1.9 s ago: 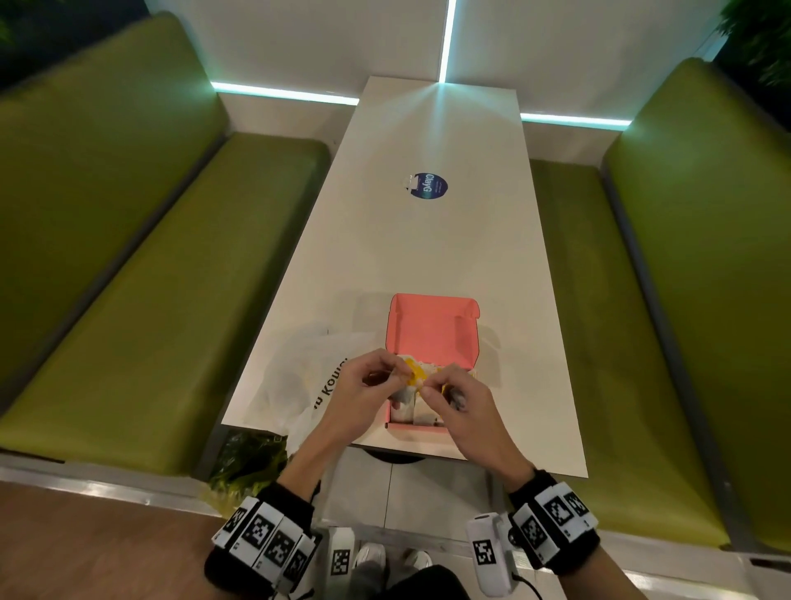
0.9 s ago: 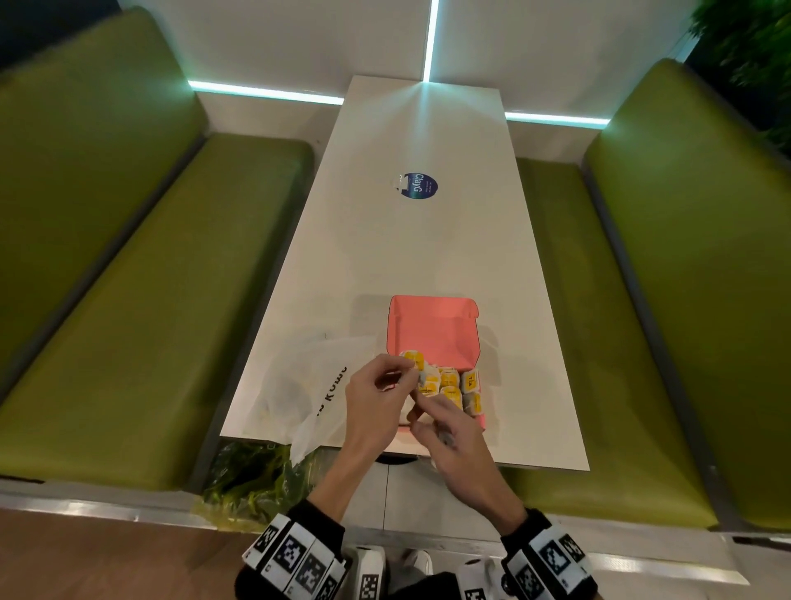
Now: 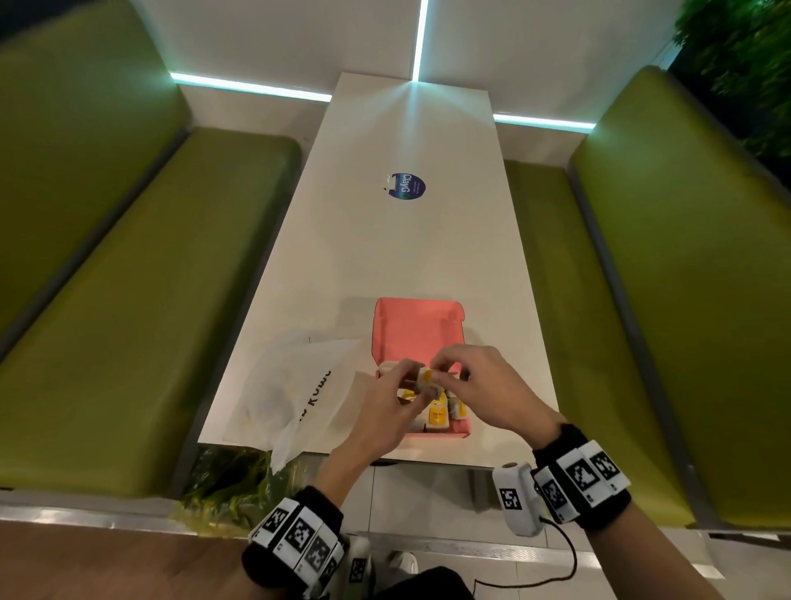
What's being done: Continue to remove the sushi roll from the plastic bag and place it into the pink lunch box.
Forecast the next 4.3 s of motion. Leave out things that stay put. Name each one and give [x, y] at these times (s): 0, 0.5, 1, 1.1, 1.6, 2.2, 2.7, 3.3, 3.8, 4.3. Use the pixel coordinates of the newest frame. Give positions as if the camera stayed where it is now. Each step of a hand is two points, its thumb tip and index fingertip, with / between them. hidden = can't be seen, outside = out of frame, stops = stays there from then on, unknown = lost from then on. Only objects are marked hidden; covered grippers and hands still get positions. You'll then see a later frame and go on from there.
white roll with yellow label: [426, 377] [439, 408] [439, 405] [439, 405] hidden hidden hidden hidden hidden hidden
white roll with yellow label: hidden hidden hidden hidden hidden [445, 393] [423, 374] [418, 360] [406, 367] [407, 358]
left hand: [435, 388]/[431, 381] [420, 427]/[416, 419] [439, 446]/[438, 425] [440, 446]/[437, 425] [438, 443]/[440, 424] [444, 406]/[450, 389] [417, 370]/[421, 361] [411, 358]/[409, 350] [398, 372]/[402, 373] [396, 363]/[398, 361]
right hand: [429, 371]/[430, 378] [442, 401]/[441, 405] [443, 392]/[440, 388] [445, 399]/[439, 396] [439, 405]/[434, 413] [449, 367]/[437, 363] [439, 388]/[431, 376] [423, 368]/[418, 349] [423, 378]/[421, 381] [418, 392]/[408, 388]

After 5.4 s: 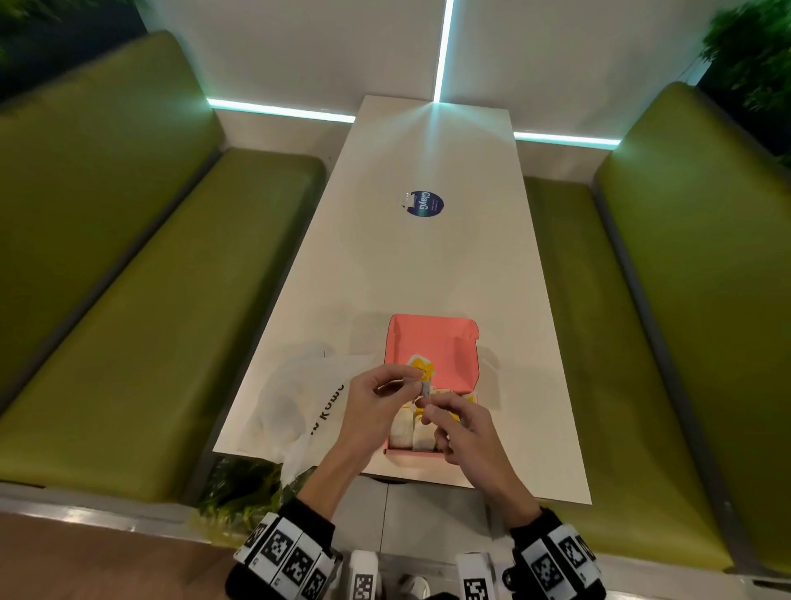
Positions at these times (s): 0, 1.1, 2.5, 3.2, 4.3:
white roll with yellow label: [421, 372] [414, 377] [453, 432] stops
left hand: [416, 387]/[420, 380] [403, 387]/[408, 383] [450, 437]/[438, 415] [453, 472]/[452, 445] [444, 473]/[449, 449]
right hand: [428, 407]/[417, 407] [409, 449]/[401, 405] [451, 425]/[444, 426] [467, 402]/[469, 398] [461, 409]/[464, 405]

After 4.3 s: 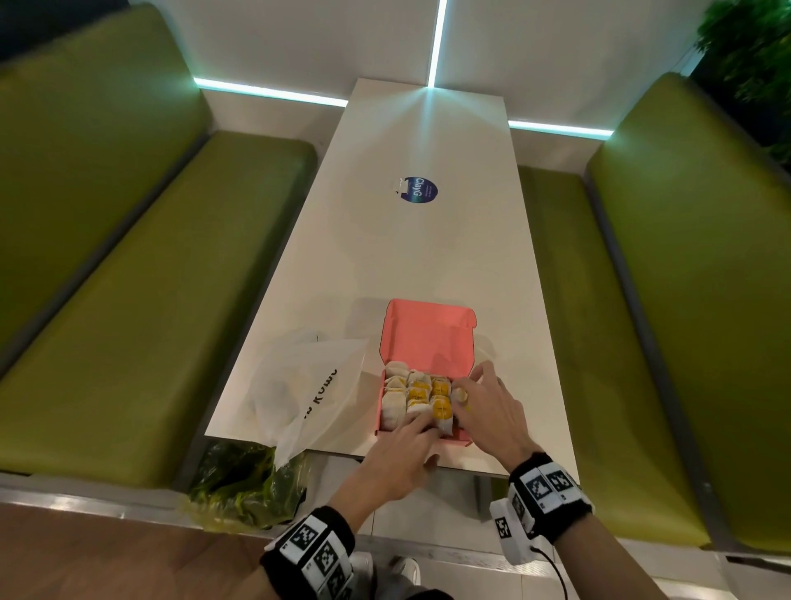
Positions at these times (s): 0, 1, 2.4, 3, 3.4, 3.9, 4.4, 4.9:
white roll with yellow label: [461, 396] [434, 378] [419, 381] [413, 372] [416, 372] [410, 362] [411, 358] [430, 376]
left hand: [437, 455]/[442, 431] [417, 382]/[426, 375] [407, 365]/[419, 349] [408, 357]/[410, 355] [406, 375]/[404, 373] [398, 364]/[401, 367] [404, 363]/[406, 357] [429, 384]/[420, 372]
right hand: [454, 392]/[457, 389] [448, 363]/[435, 366] [423, 386]/[416, 371] [420, 376]/[423, 364] [430, 376]/[423, 378] [422, 397]/[412, 393] [411, 426]/[400, 388] [434, 369]/[433, 374]

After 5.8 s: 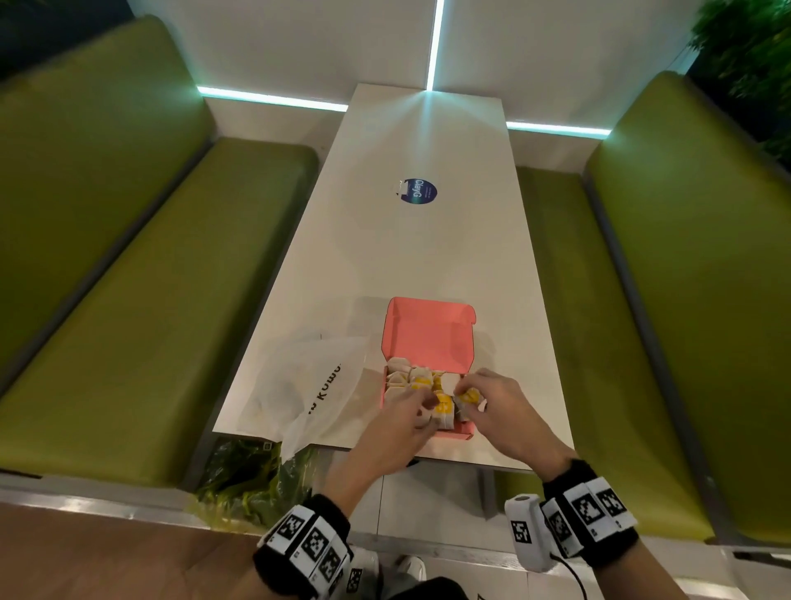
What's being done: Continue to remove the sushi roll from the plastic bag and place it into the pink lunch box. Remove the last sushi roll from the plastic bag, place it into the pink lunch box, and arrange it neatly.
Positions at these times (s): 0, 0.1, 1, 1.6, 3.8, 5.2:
translucent white plastic bag: [305, 386] [305, 386] [305, 386] [314, 374] [331, 390] [320, 380]
left hand: [439, 417]/[439, 404] [439, 438]/[441, 421] [438, 451]/[440, 433] [348, 395]/[326, 373] [278, 352]/[279, 357] [312, 393]/[304, 363]
right hand: [459, 399]/[452, 397] [457, 411]/[450, 408] [465, 415]/[466, 412] [408, 395]/[408, 386] unknown

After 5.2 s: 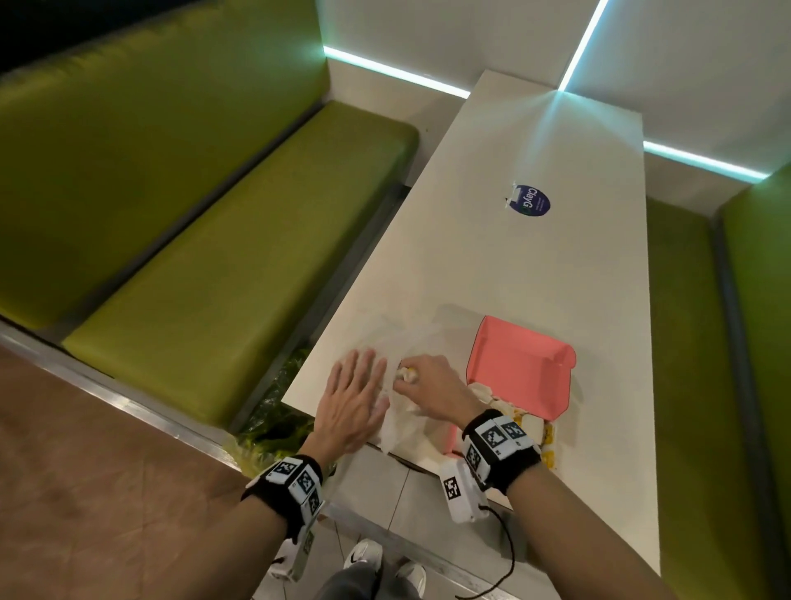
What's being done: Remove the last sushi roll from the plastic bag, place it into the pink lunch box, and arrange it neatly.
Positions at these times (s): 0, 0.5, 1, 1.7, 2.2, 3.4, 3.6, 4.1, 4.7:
white roll with yellow label: [405, 374] [455, 388] [521, 422] [519, 405] [511, 402] [523, 397] [538, 418] stops
white roll with yellow label: hidden [479, 369] [555, 412] [559, 425] [552, 432] [575, 449] [586, 429] [581, 423] [578, 425]
left hand: [385, 393]/[381, 358] [452, 391]/[451, 373] [514, 423]/[520, 412] [516, 401]/[517, 398] [506, 393]/[504, 387] [517, 396]/[512, 386] [522, 417]/[528, 409] [519, 404]/[520, 385] [536, 426]/[525, 416]
right hand: [391, 381]/[396, 387] [455, 355]/[451, 369] [538, 400]/[532, 402] [532, 413]/[531, 394] [526, 419]/[522, 429] [550, 434]/[543, 431] [558, 399]/[543, 425] [552, 417]/[552, 433] [552, 421]/[552, 418]

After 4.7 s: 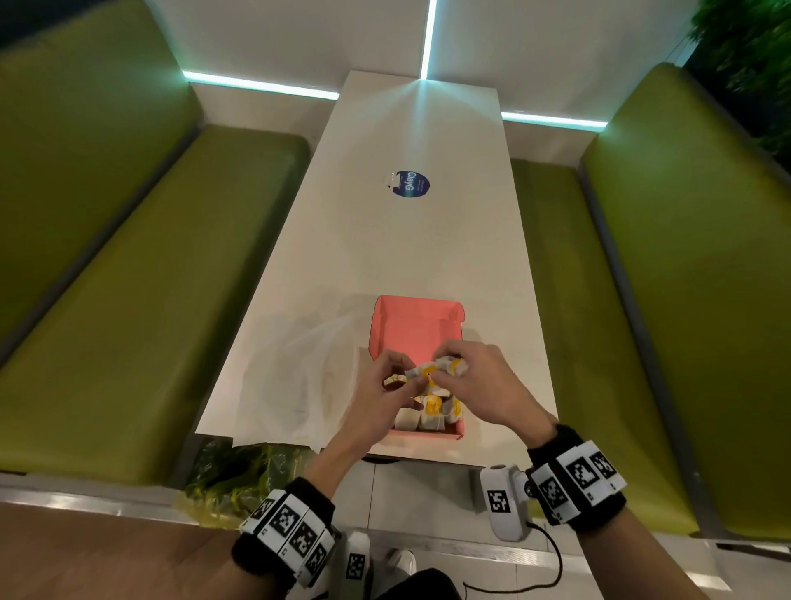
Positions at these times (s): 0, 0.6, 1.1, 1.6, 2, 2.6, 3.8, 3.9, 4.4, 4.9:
white roll with yellow label: [426, 372] [446, 404] hidden hidden hidden hidden hidden hidden hidden hidden
white roll with yellow label: [454, 366] [461, 390] [463, 398] [454, 405] [461, 404] [443, 366] [421, 360] [418, 358] [408, 365] [400, 349]
left hand: [424, 378]/[413, 372] [440, 435]/[439, 412] [450, 440]/[448, 418] [445, 439]/[444, 418] [445, 439]/[447, 424] [428, 359]/[432, 365] [424, 371]/[417, 364] [423, 362]/[418, 360] [402, 362]/[406, 360] [402, 359]/[396, 350]
right hand: [432, 370]/[432, 367] [450, 399]/[448, 396] [453, 393]/[461, 390] [449, 406]/[451, 401] [450, 402]/[448, 396] [425, 378]/[428, 361] [430, 353]/[431, 353] [428, 355]/[428, 357] [418, 366]/[416, 340] [414, 362]/[411, 363]

